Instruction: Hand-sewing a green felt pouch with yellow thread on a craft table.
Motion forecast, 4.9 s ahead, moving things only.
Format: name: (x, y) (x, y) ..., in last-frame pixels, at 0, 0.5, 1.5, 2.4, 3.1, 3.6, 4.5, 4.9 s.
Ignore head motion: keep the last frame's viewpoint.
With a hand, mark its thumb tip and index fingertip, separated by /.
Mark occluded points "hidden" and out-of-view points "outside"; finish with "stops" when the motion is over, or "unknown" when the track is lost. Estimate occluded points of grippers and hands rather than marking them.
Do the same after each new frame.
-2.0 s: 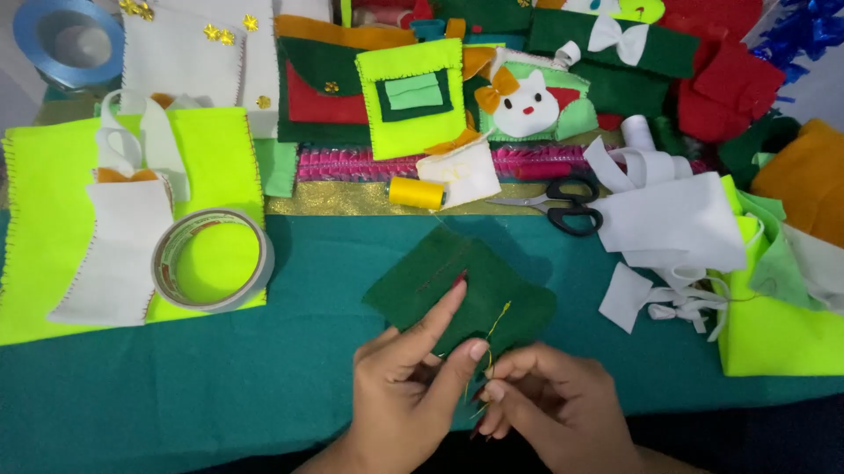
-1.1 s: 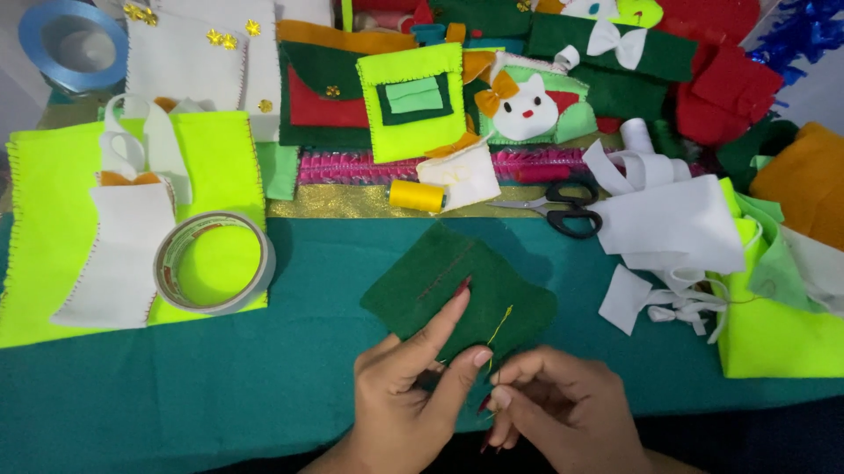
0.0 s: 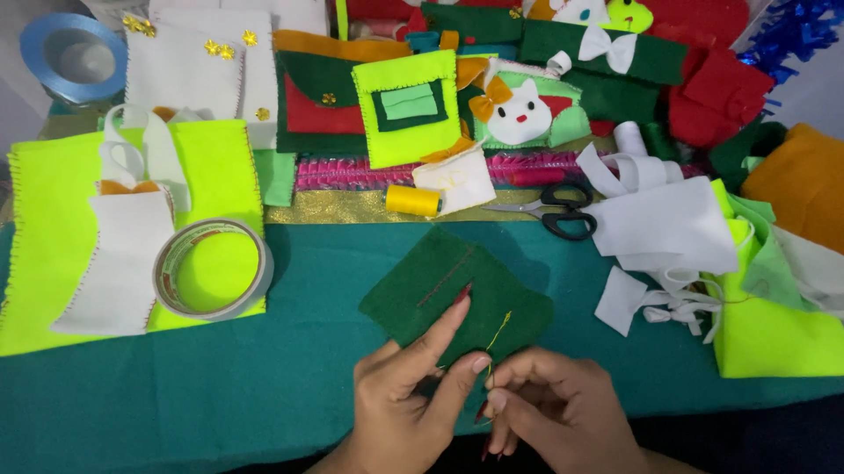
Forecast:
sewing needle with yellow thread: (492, 382) (489, 379) (489, 379) (487, 377) (487, 377) (489, 374) (508, 366) (590, 307)
left hand: (481, 356)/(464, 299) (479, 355)/(460, 299) (481, 359)/(467, 308) (485, 359)/(467, 299) (485, 360)/(465, 301) (485, 362)/(469, 306) (491, 380)/(489, 306) (463, 356)/(479, 300)
right hand: (490, 391)/(485, 398) (490, 390)/(486, 392) (485, 391)/(479, 393) (489, 381)/(483, 388) (483, 382)/(487, 393) (486, 375)/(492, 389) (523, 354)/(519, 355) (624, 303)/(625, 312)

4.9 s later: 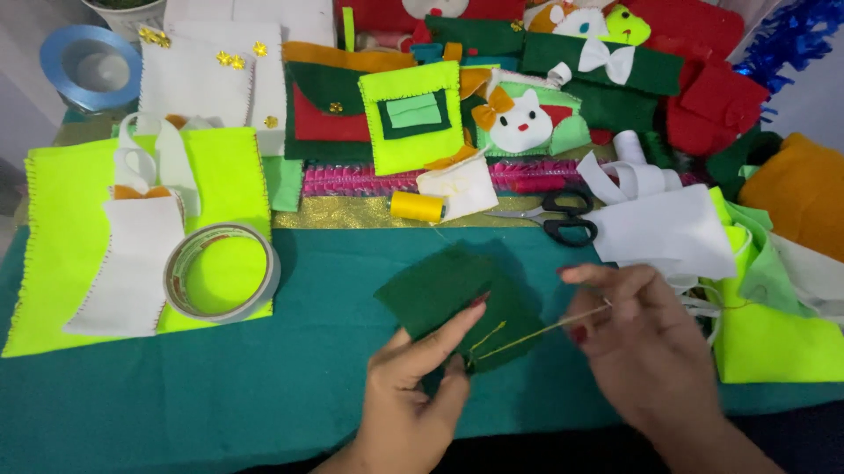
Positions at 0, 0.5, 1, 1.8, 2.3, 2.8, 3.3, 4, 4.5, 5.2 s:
dark green felt pouch: (460, 305) (456, 311) (453, 307) (456, 308) (456, 309) (447, 304) (442, 302) (449, 304) stops
sewing needle with yellow thread: (588, 312) (655, 283) (514, 376) (499, 379) (496, 376) (519, 406) (508, 399) (493, 391) (493, 380) (484, 370)
left hand: (463, 359)/(479, 304) (455, 354)/(486, 315) (482, 364)/(490, 318) (490, 369)/(496, 320) (490, 365)/(491, 318) (475, 356)/(478, 309) (478, 358)/(470, 311) (482, 361)/(480, 321) (484, 367)/(485, 327) (474, 363)/(480, 330)
right hand: (621, 308)/(622, 317) (685, 244)/(672, 239) (524, 384)/(510, 371) (502, 386)/(492, 389) (503, 378)/(491, 378) (528, 417)/(530, 424) (583, 456)/(546, 473) (494, 388)/(490, 399) (496, 380)/(489, 388) (484, 369)/(476, 377)

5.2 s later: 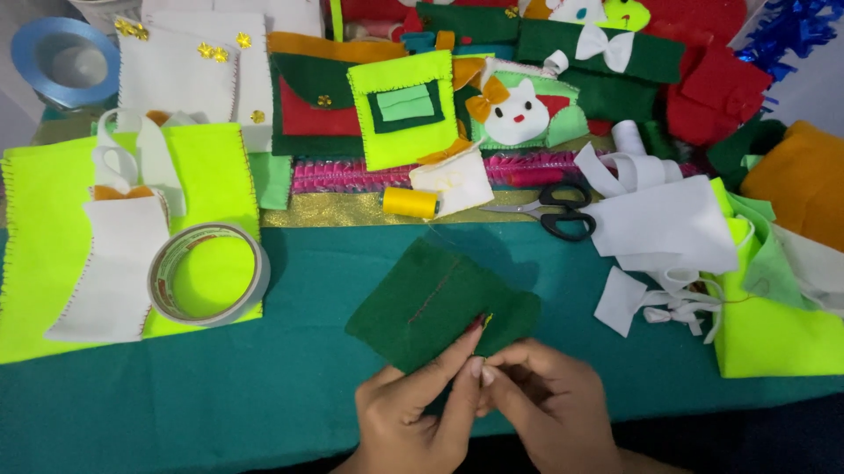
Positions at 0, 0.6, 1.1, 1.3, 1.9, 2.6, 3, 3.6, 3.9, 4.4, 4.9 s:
dark green felt pouch: (442, 308) (440, 306) (455, 312) (458, 313) (459, 319) stops
sewing needle with yellow thread: (483, 369) (476, 365) (494, 367) (495, 360) (494, 368) (500, 375) (492, 370) (502, 367) stops
left hand: (472, 364)/(478, 330) (464, 359)/(477, 323) (468, 365)/(490, 331) (475, 364)/(497, 331) (482, 369)/(503, 333) (480, 365)/(506, 333) (477, 362)/(494, 323) (479, 365)/(502, 328) (479, 364)/(500, 326) stops
right hand: (483, 368)/(475, 376) (525, 355)/(531, 350) (517, 358)/(497, 352) (513, 362)/(502, 356) (498, 358)/(503, 368) (527, 372)/(521, 358) (505, 371)/(499, 356) (521, 355)/(519, 342) (532, 362)/(535, 353) (526, 357)/(521, 351) (523, 360)/(507, 361)

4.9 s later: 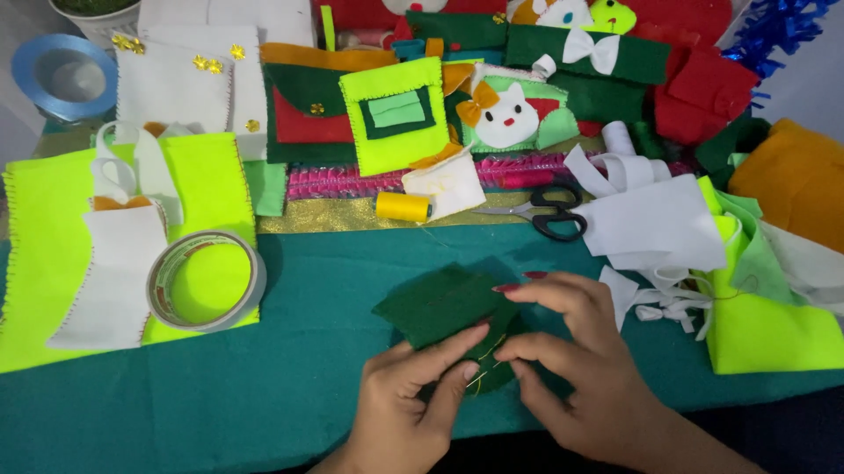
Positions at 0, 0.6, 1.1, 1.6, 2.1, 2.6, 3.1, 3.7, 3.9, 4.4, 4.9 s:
dark green felt pouch: (451, 321) (455, 324) (456, 325) (459, 320) (448, 312) (439, 307) (426, 311) (432, 317) stops
sewing needle with yellow thread: (491, 369) (503, 368) (563, 343) (601, 347) (704, 354) (661, 275) (585, 324) (491, 384) (490, 381) (487, 376) (486, 366)
left hand: (470, 365)/(483, 326) (471, 364)/(484, 324) (471, 360)/(492, 333) (468, 363)/(477, 320) (469, 364)/(458, 304) (468, 362)/(453, 304) (462, 355)/(441, 312) (468, 372)/(463, 335) (470, 375)/(470, 345) (478, 373)/(485, 356) (470, 368)/(469, 338)
right hand: (512, 359)/(496, 360) (527, 356)/(532, 366) (587, 321)/(593, 326) (620, 328)/(602, 319) (745, 323)/(717, 326) (712, 278)/(700, 251) unknown

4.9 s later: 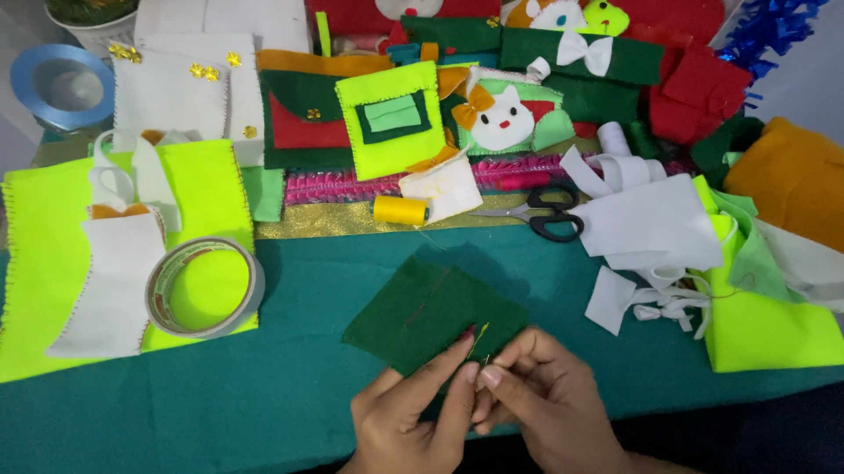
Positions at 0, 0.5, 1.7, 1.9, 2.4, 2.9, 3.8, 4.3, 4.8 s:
dark green felt pouch: (434, 321) (434, 321) (451, 330) (451, 325) (451, 319) (423, 314) (424, 320) (429, 329) (430, 331)
sewing needle with yellow thread: (485, 367) (479, 372) (631, 332) (674, 314) (681, 281) (646, 269) (542, 341) (489, 378) (485, 373)
left hand: (469, 370)/(467, 339) (458, 366)/(460, 331) (472, 366)/(477, 334) (481, 369)/(473, 329) (465, 359)/(478, 337) (455, 353)/(443, 314) (466, 364)/(463, 327) (471, 372)/(472, 348) (470, 373)/(481, 354)
right hand: (488, 368)/(491, 373) (514, 358)/(525, 367) (649, 305)/(639, 310) (679, 291)/(674, 297) (678, 283)/(653, 246) (679, 262)/(678, 255) (521, 375)/(513, 378) (492, 382)/(487, 390) (491, 376)/(486, 390)

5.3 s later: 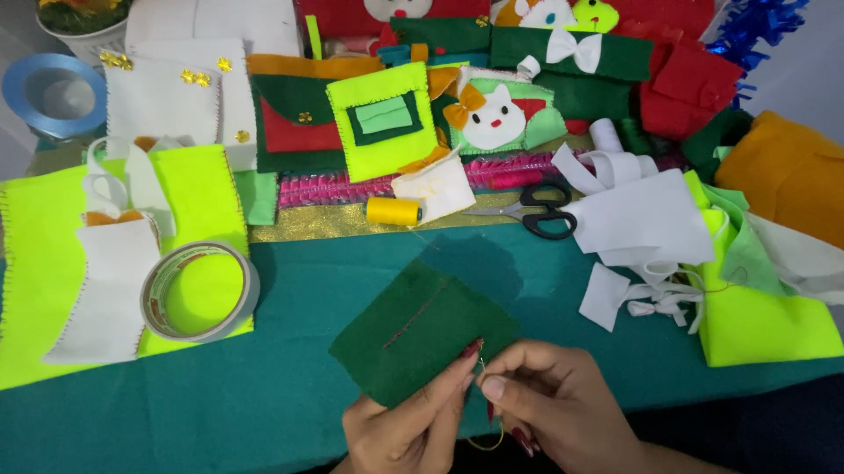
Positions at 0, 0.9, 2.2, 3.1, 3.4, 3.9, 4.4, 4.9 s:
dark green felt pouch: (422, 332) (437, 338) (433, 338) (436, 337) (441, 339) (454, 340) (465, 347) (458, 347)
sewing needle with yellow thread: (481, 371) (478, 366) (474, 363) (485, 362) (491, 370) (495, 382) (514, 397) (517, 385)
left hand: (473, 382)/(480, 358) (461, 375)/(471, 338) (466, 370)/(471, 335) (467, 372)/(471, 340) (475, 377)/(484, 344) (482, 380)/(494, 347) (523, 434)/(511, 352) (517, 415)/(505, 363)
right hand: (487, 375)/(484, 388) (481, 361)/(481, 374) (472, 366)/(475, 374) (522, 347)/(512, 338) (513, 353)/(497, 355) (534, 349)/(530, 358) (539, 343)/(525, 348) (538, 370)/(526, 368)

